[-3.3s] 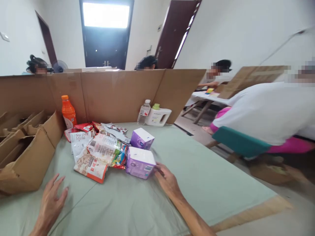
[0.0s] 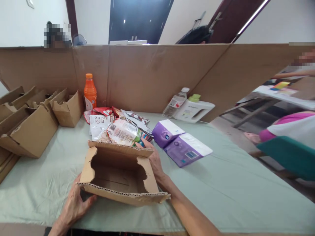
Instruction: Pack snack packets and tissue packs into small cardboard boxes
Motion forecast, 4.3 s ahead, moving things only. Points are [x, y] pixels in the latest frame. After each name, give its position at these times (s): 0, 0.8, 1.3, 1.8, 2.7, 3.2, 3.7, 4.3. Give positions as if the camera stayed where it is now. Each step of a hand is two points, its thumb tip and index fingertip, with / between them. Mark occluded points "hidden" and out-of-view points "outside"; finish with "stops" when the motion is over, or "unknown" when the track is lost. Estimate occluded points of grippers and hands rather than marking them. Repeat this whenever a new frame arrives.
small cardboard box: [121, 174] [116, 173] [116, 174] [126, 187] [136, 204] [138, 205] [148, 215] [145, 211]
red and clear rice cracker bag: [127, 134] [158, 156] [163, 165] [261, 108] [133, 175] [136, 165] [136, 177] [138, 175]
left hand: [92, 192]/[88, 180] [92, 190]/[88, 183] [92, 192]/[88, 181] [90, 216]/[93, 176] [91, 190]/[95, 201] [93, 190]/[100, 200] [96, 192]/[102, 203] [96, 190]/[104, 194]
right hand: [137, 153]/[133, 145] [171, 161]/[171, 155] [165, 162]/[161, 165] [186, 158]/[178, 148] [151, 169]/[157, 186] [168, 174]/[164, 187] [170, 181]/[163, 193] [152, 170]/[164, 187]

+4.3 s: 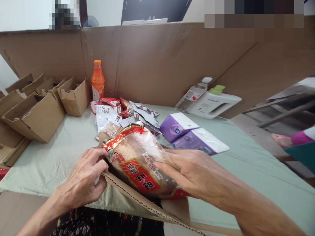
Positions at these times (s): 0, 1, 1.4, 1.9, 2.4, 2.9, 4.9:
small cardboard box: [145, 193] [147, 186] [145, 189] [136, 191] [144, 183] [133, 183] [132, 204]
red and clear rice cracker bag: [142, 163] [134, 171] [127, 173] [130, 179] [142, 179] [137, 180] [145, 196]
white and brown snack packet: [134, 122] [134, 122] [134, 122] [134, 122] [134, 122] [140, 126] hidden
left hand: [99, 172]/[107, 176] [104, 177]/[111, 177] [102, 175]/[108, 180] [84, 185]/[95, 191] [125, 172]/[127, 175] [111, 179]/[119, 180] [118, 187]/[119, 195]
right hand: [157, 159]/[167, 175] [153, 172]/[142, 175] [141, 189]/[135, 180] [165, 146]/[159, 147] [144, 150]/[140, 153] [145, 139]/[143, 130] [194, 198]/[190, 182]

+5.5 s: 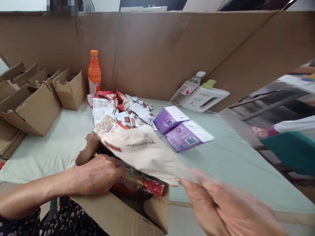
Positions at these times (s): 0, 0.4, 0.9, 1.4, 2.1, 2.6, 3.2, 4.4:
small cardboard box: [123, 193] [126, 190] [126, 188] [126, 191] [128, 189] [127, 192] [130, 194] [130, 191]
red and clear rice cracker bag: [138, 182] [134, 183] [134, 182] [131, 185] [132, 182] [127, 187] [121, 184] [125, 188]
white and brown snack packet: [145, 154] [126, 161] [121, 161] [116, 162] [124, 166] [125, 168] [123, 166] [131, 173]
left hand: [114, 175]/[117, 179] [114, 175]/[114, 183] [117, 177]/[114, 186] [117, 179]/[113, 187] [119, 178]/[112, 185] [116, 175]/[110, 184] [109, 175]/[117, 180] [101, 177]/[107, 171]
right hand: [182, 178]/[168, 165] [153, 171]/[138, 171] [142, 171]/[128, 170] [135, 176]/[121, 170] [143, 179]/[130, 173] [137, 184]/[127, 181] [133, 191]/[123, 184] [171, 194]/[156, 189]

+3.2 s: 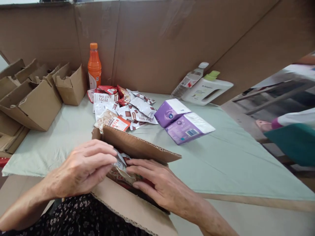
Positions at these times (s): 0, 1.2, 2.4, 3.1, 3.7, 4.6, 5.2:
small cardboard box: [130, 180] [130, 178] [129, 177] [132, 169] [134, 170] [132, 168] [128, 169]
white and brown snack packet: [124, 157] [132, 161] [132, 161] [132, 161] [132, 161] hidden hidden
left hand: [110, 162]/[118, 167] [103, 166]/[108, 161] [96, 208]/[109, 165] [97, 163]/[102, 140] [99, 162]/[107, 155] stops
right hand: [134, 179]/[124, 173] [170, 179]/[156, 174] [154, 189]/[146, 190] [189, 178]/[183, 170] [167, 172]/[163, 156] [149, 191]/[145, 172] [136, 207]/[129, 168]

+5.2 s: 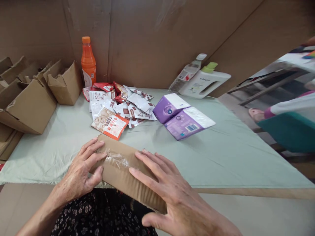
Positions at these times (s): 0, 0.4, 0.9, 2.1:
small cardboard box: [129, 172] [128, 170] [130, 170] [213, 191]
left hand: [98, 165]/[108, 157] [98, 164]/[108, 156] [98, 163]/[107, 155] [133, 186]/[140, 161]
right hand: [139, 212]/[130, 171] [146, 195]/[129, 169] [148, 195]/[128, 169] [244, 213]/[222, 185]

